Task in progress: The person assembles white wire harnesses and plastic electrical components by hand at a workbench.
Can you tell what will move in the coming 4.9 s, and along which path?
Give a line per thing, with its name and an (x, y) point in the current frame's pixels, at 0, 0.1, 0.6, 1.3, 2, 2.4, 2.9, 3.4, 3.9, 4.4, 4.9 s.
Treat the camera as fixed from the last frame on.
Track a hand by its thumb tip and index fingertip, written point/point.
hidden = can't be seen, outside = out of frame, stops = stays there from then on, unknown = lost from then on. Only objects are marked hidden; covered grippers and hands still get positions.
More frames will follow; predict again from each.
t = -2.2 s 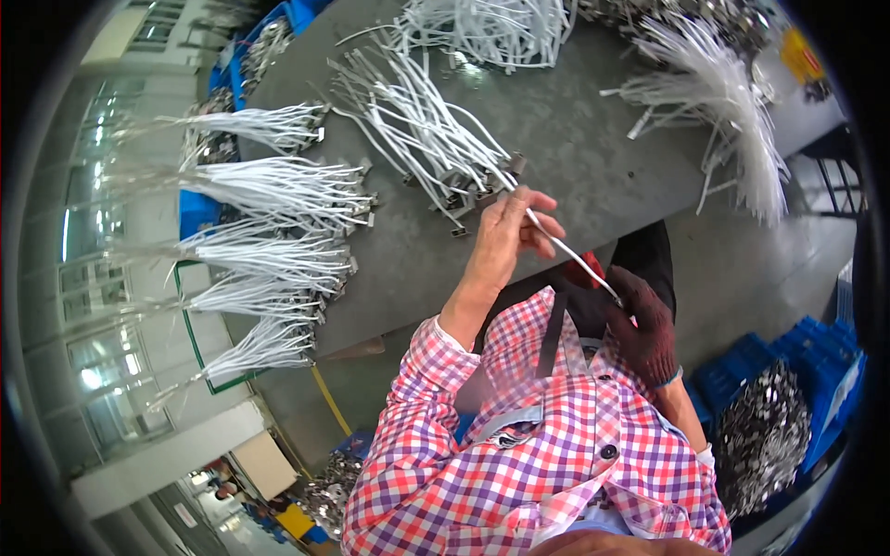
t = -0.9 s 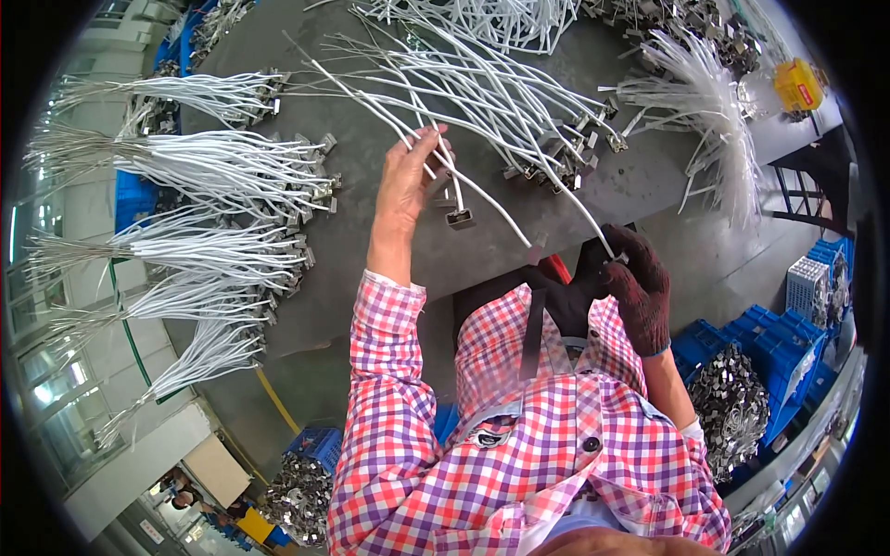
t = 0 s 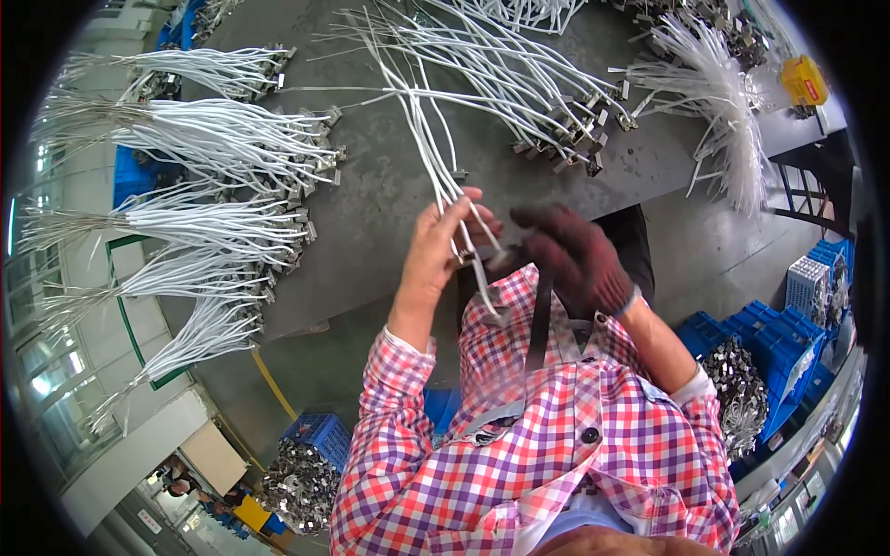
bundle of white wires with metal clips: (434, 164) (429, 160) (434, 140) (453, 120) (455, 116) (453, 117) (453, 110) (451, 101) (468, 84) (473, 92) (475, 93)
left hand: (465, 201)/(480, 199) (452, 190)/(464, 189) (455, 173)/(462, 172) (484, 159)/(491, 150) (486, 141)/(485, 146) (488, 140)/(488, 147) (486, 138)/(486, 150) (482, 131)/(480, 139) (505, 107)/(500, 95) (503, 110)/(503, 111) (503, 108)/(503, 111)
right hand: (534, 246)/(524, 214) (504, 203)/(493, 174) (490, 255)/(482, 236) (525, 100)/(534, 97) (540, 127)/(544, 107) (536, 111)/(545, 102) (502, 156)/(512, 154) (547, 113)/(554, 111) (541, 123)/(548, 119) (561, 125)/(558, 108) (562, 117)/(560, 109)

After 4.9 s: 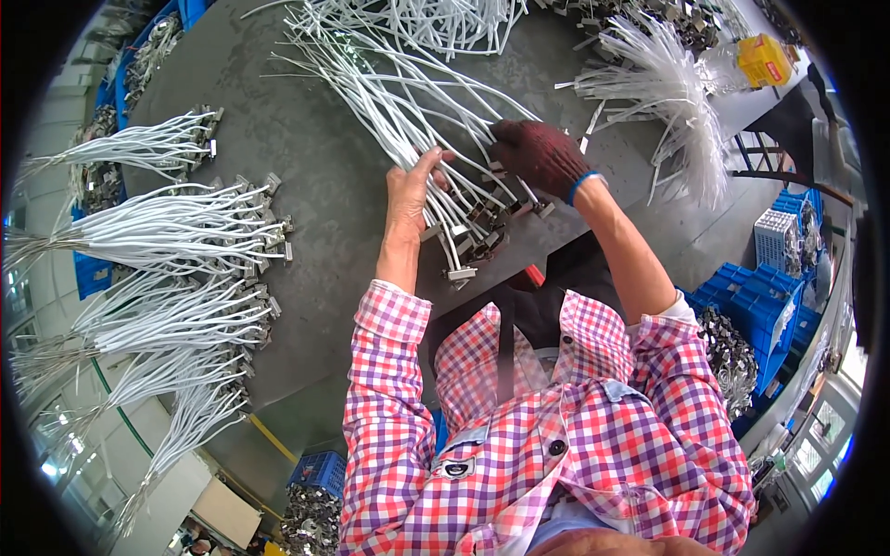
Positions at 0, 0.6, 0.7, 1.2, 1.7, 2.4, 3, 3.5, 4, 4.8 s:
bundle of white wires with metal clips: (406, 142) (402, 127) (402, 128) (386, 136) (283, 121) (292, 18) (315, 42) (391, 202) (376, 158) (331, 168)
few white wires with metal clips: hidden (479, 103) (479, 103) (422, 86) (547, 75) (494, 37) stops
left hand: (438, 149)/(439, 150) (440, 142)/(438, 145) (441, 142)/(440, 146) (409, 151)/(419, 157) (315, 127)/(325, 129) (361, 134)/(350, 97) (431, 104)/(374, 38) (439, 48)/outside (363, 49)/(346, 7) (258, 14)/(297, 11)
right hand: (501, 149)/(499, 138) (455, 180)/(454, 153) (463, 183)/(458, 156) (470, 126)/(470, 98) (597, 157)/(603, 147) (320, 168)/outside (189, 85)/outside (93, 148)/outside (99, 104)/outside (564, 232)/(557, 199)

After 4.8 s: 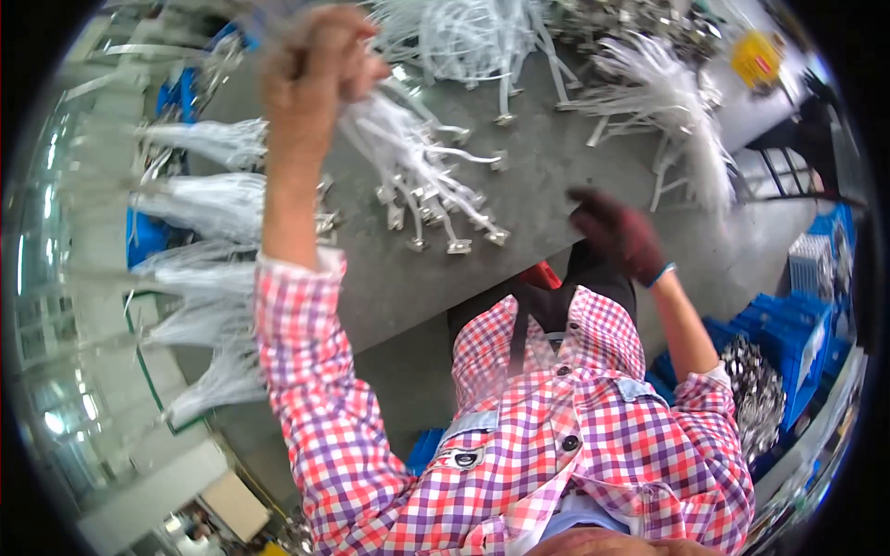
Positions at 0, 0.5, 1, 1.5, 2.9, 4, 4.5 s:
bundle of white wires with metal clips: (382, 125) (365, 120) (324, 140) (326, 141) (357, 153) (380, 159) (370, 158)
single translucent plastic tie strip: hidden hidden hidden hidden (514, 270) (532, 284) (553, 261)
left hand: (345, 26)/(366, 29) (291, 40)/(314, 34) (227, 65)/(257, 67) (237, 69)/(261, 74) (322, 45)/(351, 70) (359, 40)/(382, 66) (332, 37)/(366, 68)
right hand: (579, 223)/(573, 195) (557, 300)/(557, 281) (634, 167)/(630, 143) (621, 82)/(610, 65) (497, 207)/(487, 192) (508, 227)/(481, 200) (482, 207)/(463, 189)

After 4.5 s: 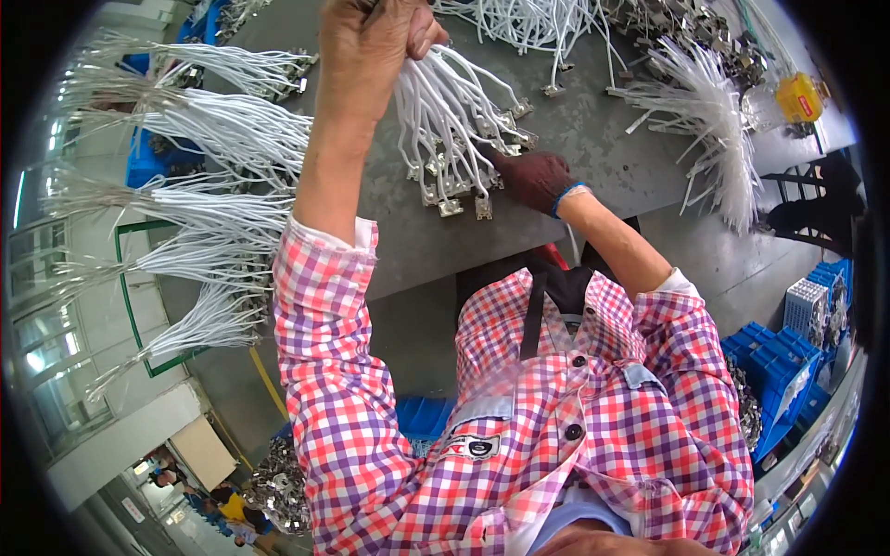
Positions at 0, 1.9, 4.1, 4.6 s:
bundle of white wires with metal clips: (431, 90) (481, 76) (470, 80) (489, 72)
left hand: outside (454, 10)/(506, 15) outside outside
right hand: (510, 176)/(493, 154) outside unknown

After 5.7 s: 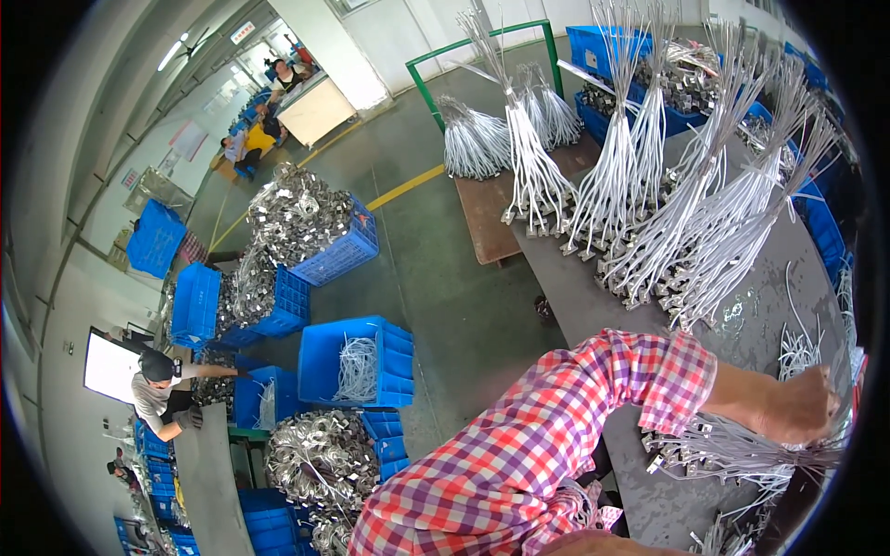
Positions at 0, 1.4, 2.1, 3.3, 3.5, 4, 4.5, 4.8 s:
bundle of white wires with metal clips: (758, 452) (771, 455) (765, 469) (760, 471) (762, 473) (742, 484) (750, 473) (733, 458)
left hand: (806, 441)/(804, 429) (818, 397)/(804, 421) (807, 457)/(804, 458) (802, 463)/(806, 460) (799, 468)/(806, 458) (770, 459)/(781, 452) (763, 453)/(765, 444) (748, 482)/(781, 448)
right hand: (803, 460)/(810, 451) (799, 498)/(794, 485) (801, 483)/(795, 471) (790, 474)/(788, 471) (790, 478)/(787, 474) (785, 500)/(787, 491) (791, 500)/(795, 487) (766, 494)/(781, 476)

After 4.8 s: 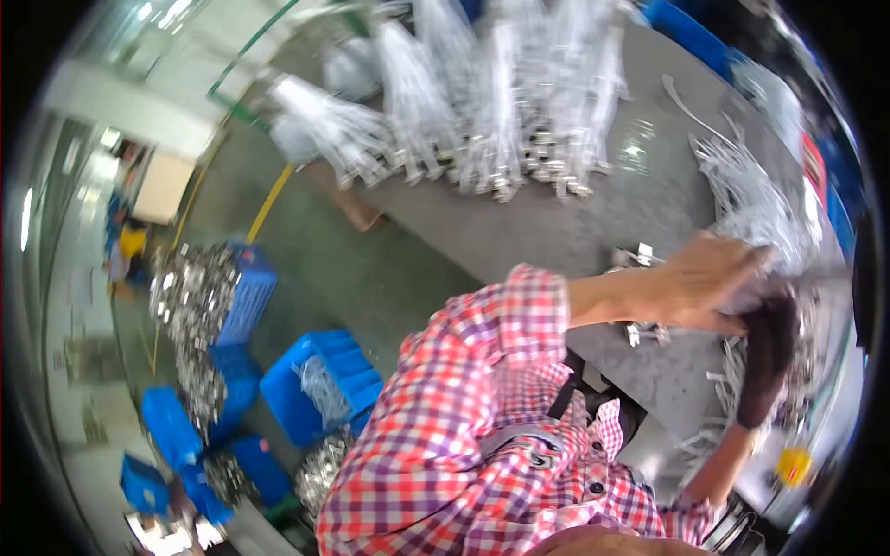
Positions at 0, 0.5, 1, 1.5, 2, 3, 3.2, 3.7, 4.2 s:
bundle of white wires with metal clips: (709, 295) (684, 176) (588, 63) (595, 42) stops
bunch of translucent plastic strips: (746, 409) (746, 409) (746, 409) (732, 408) (750, 429) (740, 420) stops
few white wires with metal clips: hidden hidden (741, 304) (741, 304) (741, 304) (741, 304) (741, 304) (715, 276) (706, 284)
left hand: (741, 322)/(764, 273) (703, 143)/(697, 128) (601, 29)/(571, 2) (606, 192)/(607, 150) (730, 277)/(745, 265) (755, 279)/(763, 262) (712, 256)/(707, 244) (699, 281)/(697, 276) (691, 325)/(689, 314)
right hand: (770, 321)/(778, 294) (737, 361)/(758, 335) (712, 442)/(735, 445) (723, 427)/(734, 433) (752, 441)/(770, 435) (796, 349)/(798, 349) (747, 369)/(761, 363) (707, 318)/(713, 316) (629, 344)/(646, 334)

